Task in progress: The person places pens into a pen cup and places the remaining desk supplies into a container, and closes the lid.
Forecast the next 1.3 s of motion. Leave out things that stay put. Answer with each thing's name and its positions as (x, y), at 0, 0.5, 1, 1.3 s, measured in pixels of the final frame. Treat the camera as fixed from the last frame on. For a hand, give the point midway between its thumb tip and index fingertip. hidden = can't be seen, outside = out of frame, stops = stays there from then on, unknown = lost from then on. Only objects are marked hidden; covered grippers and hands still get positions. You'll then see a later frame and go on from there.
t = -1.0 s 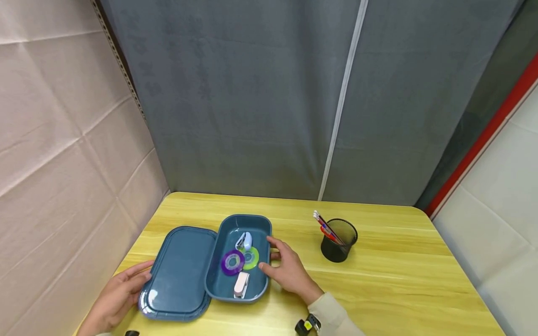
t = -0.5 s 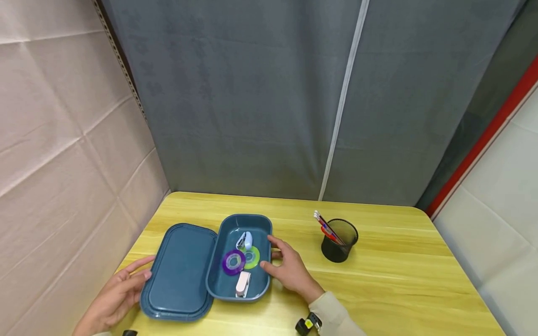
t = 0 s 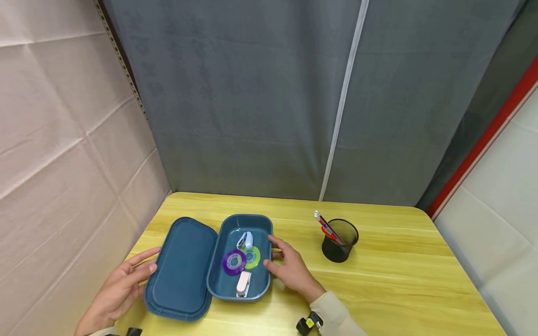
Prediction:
blue rectangular container lid: (182, 269) (186, 261) (192, 251) (197, 248)
left hand: (153, 260) (163, 249) (172, 239) (184, 236)
right hand: (265, 250) (266, 249) (267, 243) (263, 237)

